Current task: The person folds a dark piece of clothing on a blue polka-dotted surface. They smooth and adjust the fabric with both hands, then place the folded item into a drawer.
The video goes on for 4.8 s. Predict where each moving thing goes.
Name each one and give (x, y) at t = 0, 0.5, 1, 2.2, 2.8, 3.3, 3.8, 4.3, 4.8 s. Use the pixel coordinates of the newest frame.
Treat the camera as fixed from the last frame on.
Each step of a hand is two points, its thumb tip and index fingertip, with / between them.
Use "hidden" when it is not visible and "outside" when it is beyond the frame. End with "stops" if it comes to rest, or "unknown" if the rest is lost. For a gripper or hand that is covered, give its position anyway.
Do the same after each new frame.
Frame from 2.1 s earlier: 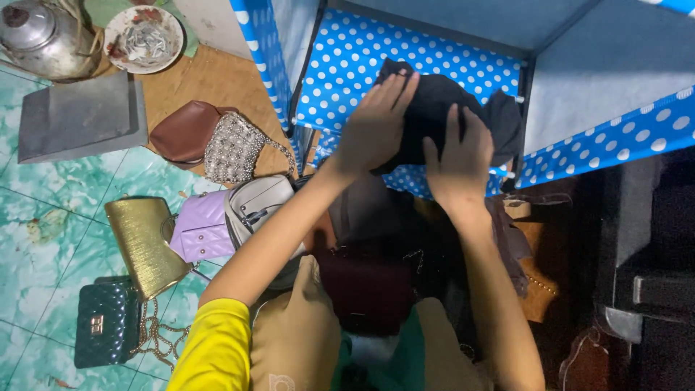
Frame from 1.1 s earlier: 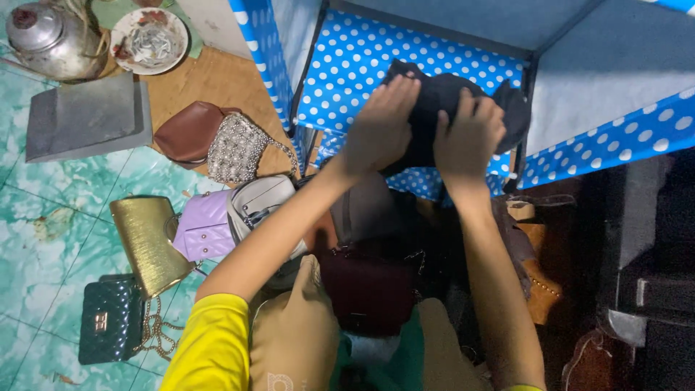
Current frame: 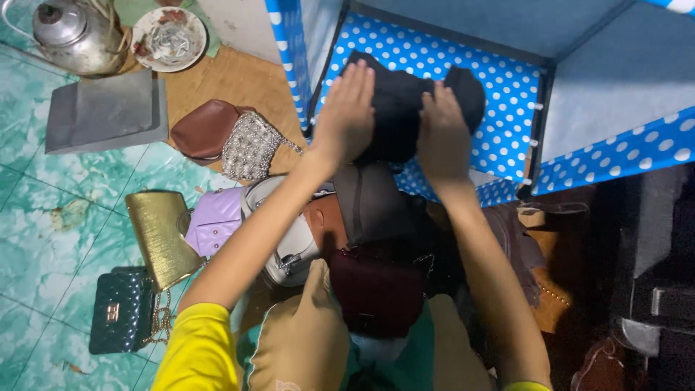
black cloth: (399, 106) (466, 121) (403, 101) (401, 112) (465, 148) (383, 122) (444, 114) (390, 88) (460, 120)
left hand: (370, 109)/(371, 69) (441, 137)/(444, 88) (382, 102)/(371, 55) (368, 118)/(372, 80) (430, 158)/(446, 128) (351, 134)/(354, 94) (438, 114)/(431, 73) (379, 82)/(363, 44) (442, 121)/(446, 86)
right hand: (427, 111)/(425, 93) (491, 129)/(497, 114) (428, 100)/(427, 82) (430, 126)/(431, 112) (498, 165)/(508, 146) (411, 157)/(398, 118) (502, 138)/(493, 108) (424, 104)/(420, 77) (502, 148)/(510, 122)

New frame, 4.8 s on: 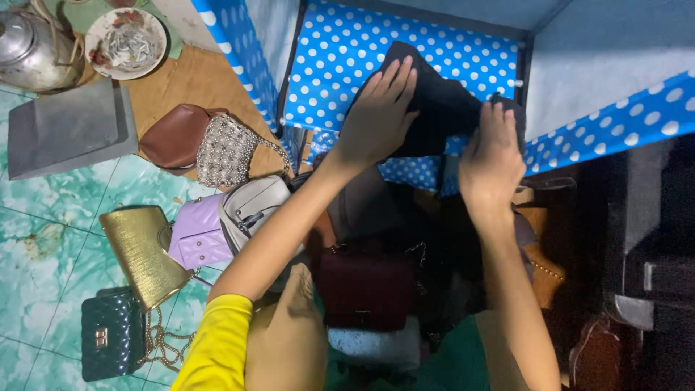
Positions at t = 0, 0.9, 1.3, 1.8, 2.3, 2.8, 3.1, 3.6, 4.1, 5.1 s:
black cloth: (434, 106) (388, 119) (424, 102) (358, 70) (420, 93) (399, 116) (354, 110) (428, 104) (381, 64) (412, 116)
left hand: (416, 109)/(416, 72) (369, 125)/(362, 93) (402, 100)/(405, 70) (341, 60)/(328, 25) (406, 97)/(395, 61) (376, 126)/(371, 97) (333, 113)/(325, 86) (410, 114)/(410, 74) (365, 63)/(352, 22) (392, 132)/(391, 95)
right hand: (480, 133)/(486, 104) (436, 145)/(440, 113) (476, 117)/(479, 87) (407, 80)/(400, 45) (476, 110)/(476, 78) (437, 151)/(439, 112) (400, 141)/(394, 106) (476, 124)/(481, 90) (429, 80)/(429, 43) (449, 147)/(455, 110)

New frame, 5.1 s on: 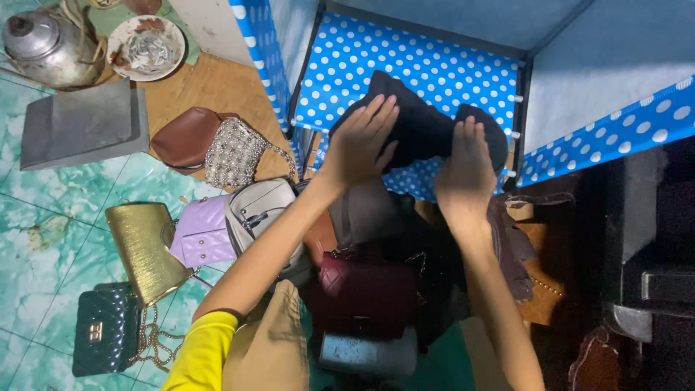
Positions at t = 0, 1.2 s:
black cloth: (418, 128) (393, 135)
left hand: (399, 142)/(399, 107) (361, 142)/(381, 120)
right hand: (453, 159)/(460, 124) (427, 164)/(417, 134)

